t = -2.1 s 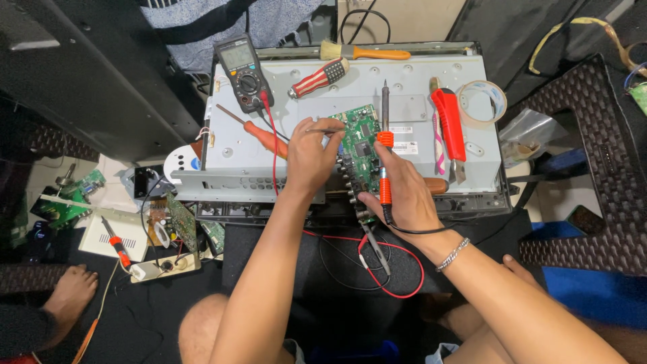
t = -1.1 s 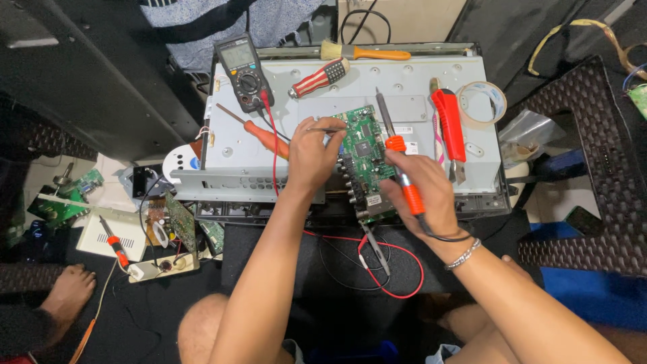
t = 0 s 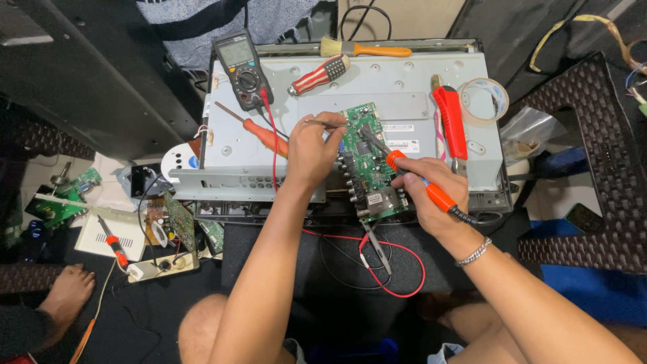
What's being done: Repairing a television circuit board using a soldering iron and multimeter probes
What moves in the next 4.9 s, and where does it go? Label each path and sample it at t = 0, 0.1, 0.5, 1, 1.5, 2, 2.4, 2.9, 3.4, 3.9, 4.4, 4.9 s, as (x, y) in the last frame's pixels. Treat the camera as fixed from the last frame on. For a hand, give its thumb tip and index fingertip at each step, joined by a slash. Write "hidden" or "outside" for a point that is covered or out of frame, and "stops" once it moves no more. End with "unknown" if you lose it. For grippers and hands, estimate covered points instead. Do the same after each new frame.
orange and black soldering iron: (403, 165) (403, 165) (414, 153) (398, 148) (427, 155) (424, 154) (424, 154) (422, 153) (419, 154) (420, 153) (443, 138) (447, 129)
right hand: (407, 172)/(396, 162) (408, 171)/(396, 162) (414, 169)/(405, 152) (382, 180)/(386, 150) (447, 155)/(434, 146) (440, 153)/(426, 145) (440, 153)/(427, 145) (438, 153)/(426, 145) (437, 154)/(423, 145) (436, 154)/(422, 145) (458, 146)/(451, 130) (452, 139)/(452, 122)

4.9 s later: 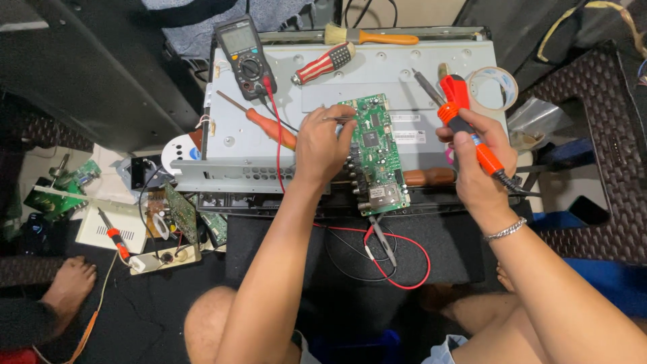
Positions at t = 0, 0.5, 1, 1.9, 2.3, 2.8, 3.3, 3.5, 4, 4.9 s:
orange and black soldering iron: (455, 120) (449, 123) (444, 128) (441, 128) (442, 127) (444, 128) (441, 130) (442, 129) (435, 141) (415, 154)
right hand: (460, 131)/(460, 113) (454, 133)/(453, 116) (449, 138)/(447, 121) (447, 139)/(446, 120) (448, 138)/(446, 121) (448, 139)/(446, 121) (447, 140)/(445, 121) (449, 140)/(445, 121) (443, 149)/(436, 133) (417, 163)/(408, 148)

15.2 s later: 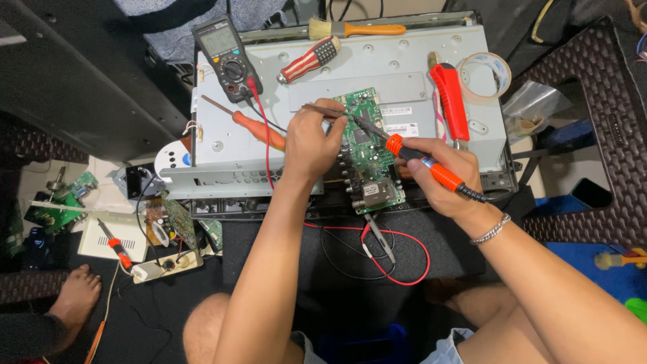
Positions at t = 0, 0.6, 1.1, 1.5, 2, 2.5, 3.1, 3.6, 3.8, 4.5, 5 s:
orange and black soldering iron: (404, 151) (404, 150) (404, 150) (405, 150) (404, 150) (404, 150) (405, 150) (404, 150) (405, 150) (415, 141) (394, 130)
metal tweezers: (325, 110) (324, 111) (325, 111) (325, 111) (325, 111) (325, 111) (325, 110) (325, 111) (325, 110) (314, 104) (296, 104)
left hand: (342, 119)/(342, 111) (343, 118)/(342, 110) (342, 118)/(342, 110) (343, 120)/(342, 111) (343, 119)/(342, 111) (342, 119)/(342, 110) (343, 119)/(343, 110) (343, 120)/(342, 111) (343, 119)/(342, 110) (336, 111)/(333, 102) (321, 108)/(315, 98)
right hand: (410, 159)/(402, 144) (410, 160)/(402, 145) (410, 159)/(401, 144) (410, 159)/(402, 144) (409, 159)/(401, 144) (413, 158)/(404, 144) (411, 159)/(402, 144) (412, 159)/(402, 145) (409, 160)/(401, 145) (418, 151)/(410, 133) (370, 167)/(381, 132)

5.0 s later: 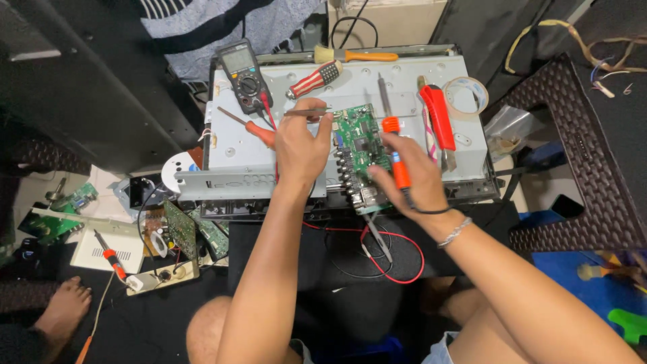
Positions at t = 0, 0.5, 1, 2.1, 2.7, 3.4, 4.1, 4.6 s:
orange and black soldering iron: (392, 133) (362, 138) (372, 118) (408, 131) stops
metal tweezers: (306, 112) (259, 119) (283, 135) (357, 176) (320, 150) stops
green TV circuit board: (363, 159) (343, 145) (361, 132) stops
left hand: (328, 117)/(323, 108) (283, 124)/(275, 114) (304, 147)/(300, 136) (359, 185)/(353, 174) (338, 169)/(328, 143) stops
right hand: (371, 166)/(381, 135) (357, 177)/(351, 143) (386, 154)/(366, 123) (420, 123)/(412, 124) (415, 120)/(409, 119) stops

